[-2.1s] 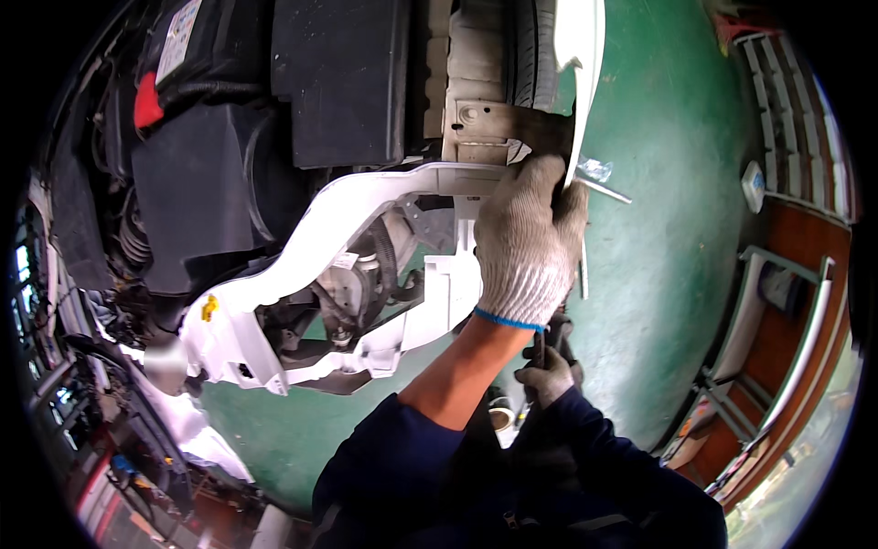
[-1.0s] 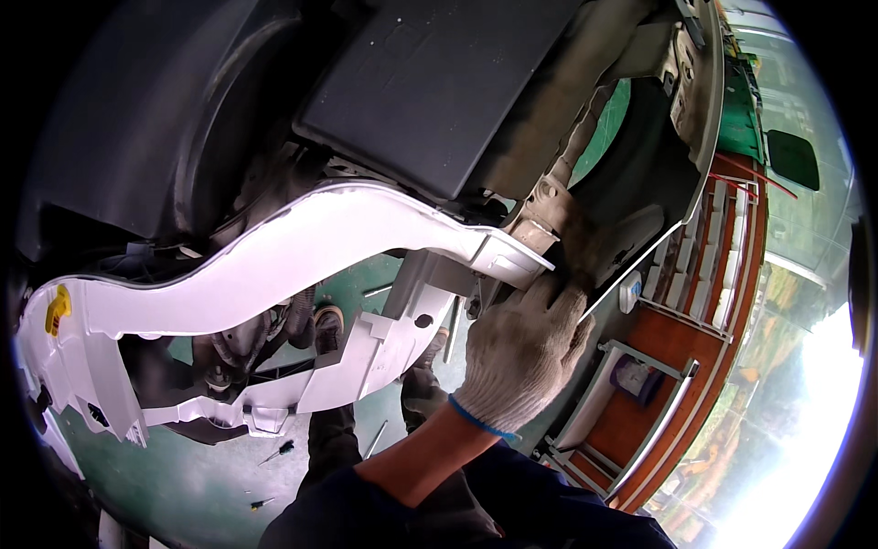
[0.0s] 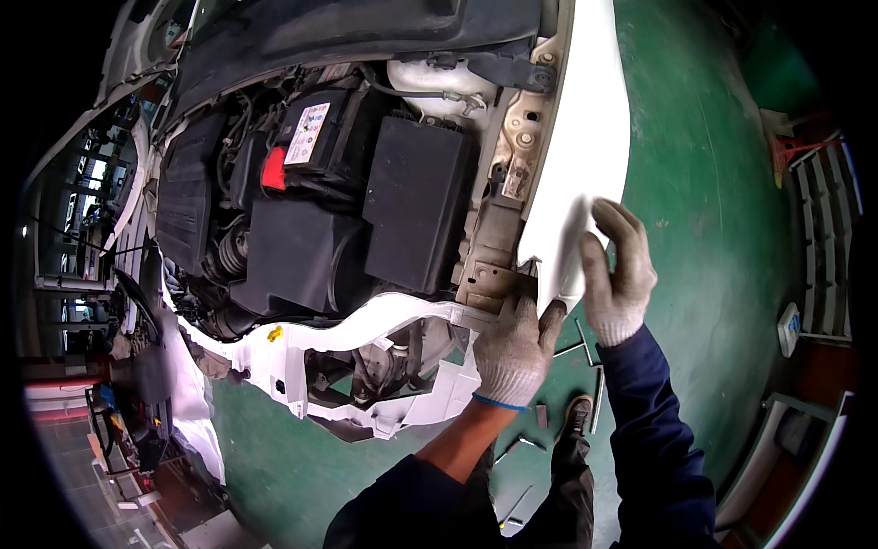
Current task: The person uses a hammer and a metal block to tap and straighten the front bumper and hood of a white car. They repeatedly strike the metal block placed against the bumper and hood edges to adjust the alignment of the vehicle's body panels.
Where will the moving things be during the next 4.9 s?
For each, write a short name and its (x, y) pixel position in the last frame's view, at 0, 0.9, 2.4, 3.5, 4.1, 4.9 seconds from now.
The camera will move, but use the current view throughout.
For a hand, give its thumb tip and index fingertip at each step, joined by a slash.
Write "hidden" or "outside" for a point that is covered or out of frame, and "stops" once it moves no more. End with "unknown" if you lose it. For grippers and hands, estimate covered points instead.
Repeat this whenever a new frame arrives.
steel body hammer with curved chisel head: (598, 395) (598, 395) (597, 387) (635, 162) (654, 119) (603, 190)
left hand: (559, 309)/(532, 306) (530, 194)/(542, 192) (489, 198)/(487, 191) (554, 188)/(556, 184) (560, 194)/(560, 208) (583, 229)/(584, 240)
right hand: (590, 233)/(600, 206) (535, 215)/(571, 157) (595, 406)/(606, 403) (665, 244)/(671, 221) (683, 217)/(680, 192) (647, 253)/(656, 231)

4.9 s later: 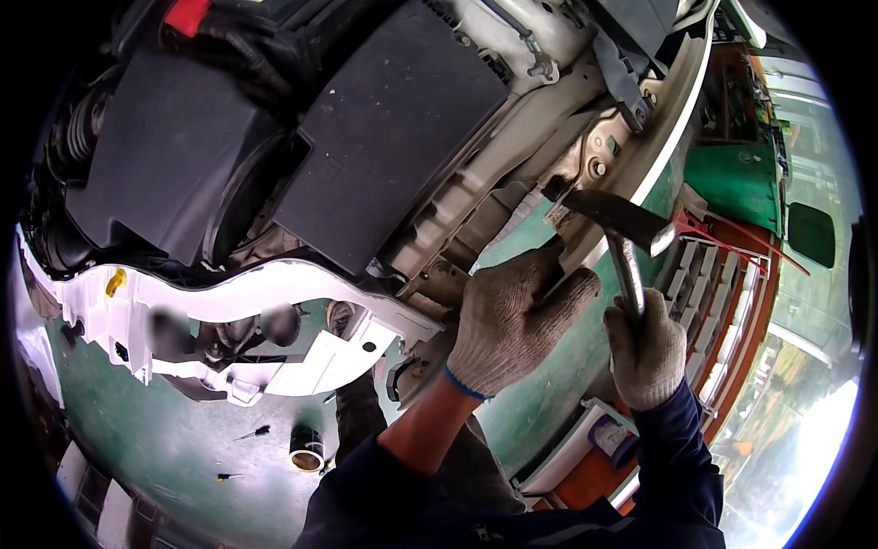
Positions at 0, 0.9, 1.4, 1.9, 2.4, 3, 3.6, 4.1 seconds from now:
steel body hammer with curved chisel head: (624, 258) (631, 256) (630, 248) (648, 258) (701, 297) (665, 302) (596, 271) (491, 385)
left hand: (587, 283)/(567, 280) (592, 279)/(567, 274) (590, 280)/(566, 251) (582, 280)/(559, 252) (585, 274)/(560, 251) (580, 274)/(552, 243) (552, 265)/(532, 241) (502, 262)/(482, 242)
right hand: (611, 316)/(627, 300) (617, 315)/(626, 304) (625, 320)/(634, 302) (624, 313)/(639, 301) (628, 314)/(641, 299) (608, 324)/(626, 307) (589, 313)/(603, 301) (484, 411)/(489, 412)

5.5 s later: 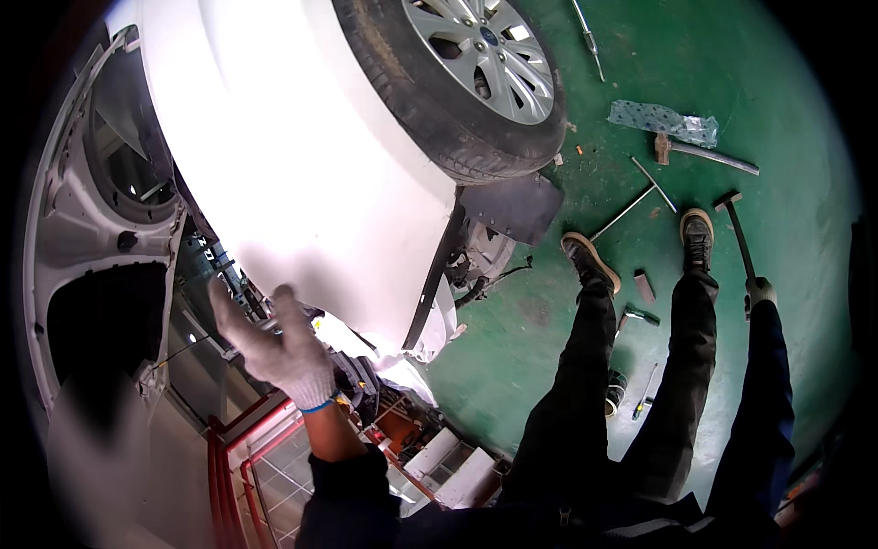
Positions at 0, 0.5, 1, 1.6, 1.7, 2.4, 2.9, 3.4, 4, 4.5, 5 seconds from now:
steel body hammer with curved chisel head: (739, 236) (738, 251) (638, 324) (517, 209) (552, 197) (525, 211) (500, 86) (396, 61) (420, 33) (402, 61) (678, 155)
left hand: (281, 283)/(230, 280) (473, 236)/(462, 178) (360, 329)/(341, 306) (387, 296)/(367, 275) (385, 297)/(367, 276) (396, 297)/(370, 273) (456, 240)/(438, 193) (488, 162)/(494, 134) (518, 180)/(518, 151) (446, 145)/(470, 124) (413, 87)/(396, 53)
right hand: (750, 276)/(749, 282) (739, 271)/(737, 288) (597, 327)/(603, 310) (505, 240)/(517, 242) (526, 231)/(533, 238) (512, 242)/(528, 238) (499, 152)/(521, 141) (403, 112)/(433, 107) (417, 89)/(440, 95) (395, 112)/(420, 118) (650, 175)/(650, 181)

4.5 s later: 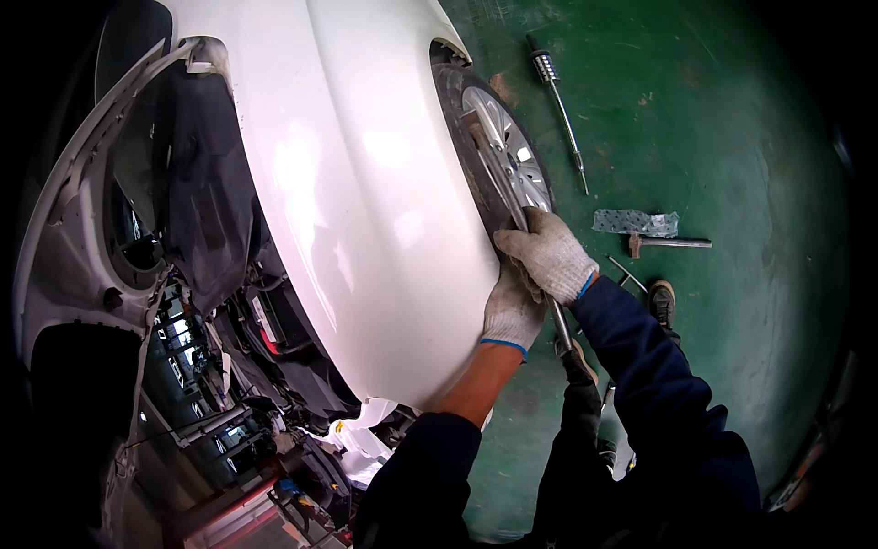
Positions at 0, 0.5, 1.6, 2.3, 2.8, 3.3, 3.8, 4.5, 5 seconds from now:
steel body hammer with curved chisel head: (503, 189) (663, 256) (728, 297) (732, 351) (738, 323) (718, 378) (724, 309) (725, 311) (719, 293)
left hand: (497, 259)/(521, 242) (486, 208)/(472, 173) (448, 204)/(399, 154) (419, 110)/(368, 69) (383, 77)/(344, 43) (440, 51)/(402, 19) (420, 161)/(377, 111) (298, 27)/(250, 32) (383, 225)/(316, 207)
right hand: (498, 233)/(509, 240) (645, 275)/(643, 278) (716, 317)/(716, 326) (719, 370)/(720, 381) (727, 350)/(726, 359) (706, 387)/(703, 400) (713, 332)/(711, 342) (715, 336)/(718, 346) (714, 319)/(718, 329)

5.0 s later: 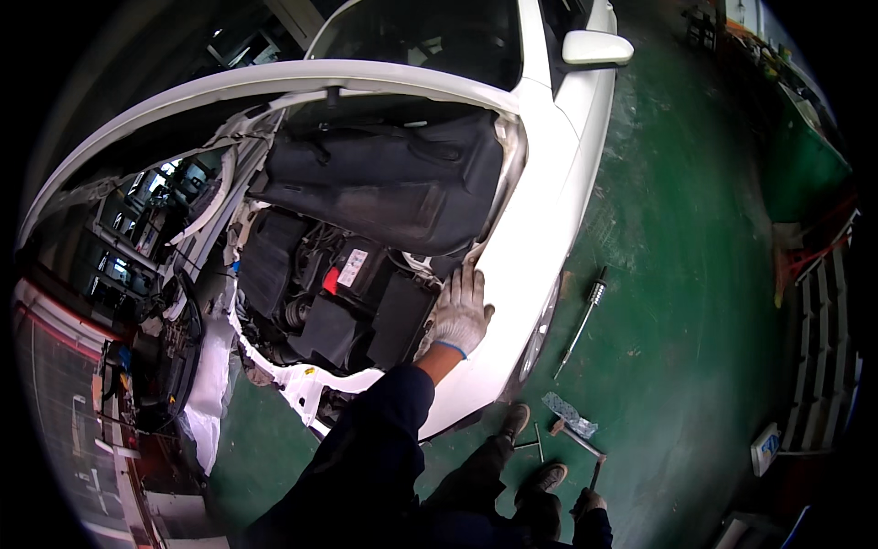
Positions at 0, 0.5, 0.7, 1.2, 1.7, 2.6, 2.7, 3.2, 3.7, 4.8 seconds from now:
steel body hammer with curved chisel head: (595, 475) hidden hidden hidden (596, 460) (30, 252) (36, 252) (39, 230) (30, 227) (129, 303)
left hand: (488, 308)/(473, 271) (446, 406)/(428, 375) (291, 316)/(249, 282) (43, 212)/(39, 195) unknown
right hand: (584, 489)/(583, 495) (583, 474)/(583, 476) (571, 457)/(572, 459) (543, 461)/(543, 465) (576, 474)/(576, 477) unknown

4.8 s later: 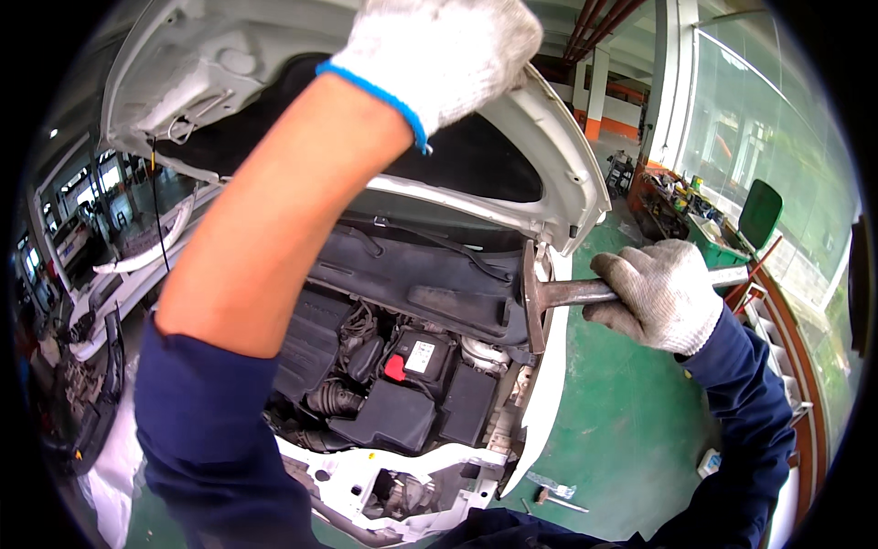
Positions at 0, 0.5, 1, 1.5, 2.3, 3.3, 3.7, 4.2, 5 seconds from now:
steel body hammer with curved chisel head: (573, 292) (612, 153) (596, 118) (576, 121) (571, 166) (597, 184) (609, 163) (606, 129) (610, 147)
left hand: (504, 47)/(478, 42) (455, 7)/(438, 9) (434, 33)/(427, 30) (419, 48)/(407, 45) (431, 46)/(419, 38) (468, 29)/(444, 28) (452, 42)/(431, 34) (464, 22)/(445, 13) (479, 27)/(450, 27)
right hand: (601, 316)/(612, 269) (636, 200)/(635, 114) (629, 149)/(622, 84) (610, 159)/(618, 94) (586, 202)/(611, 120) (600, 211)/(637, 148) (618, 189)/(661, 150) (619, 182)/(666, 143) (636, 187)/(647, 117)

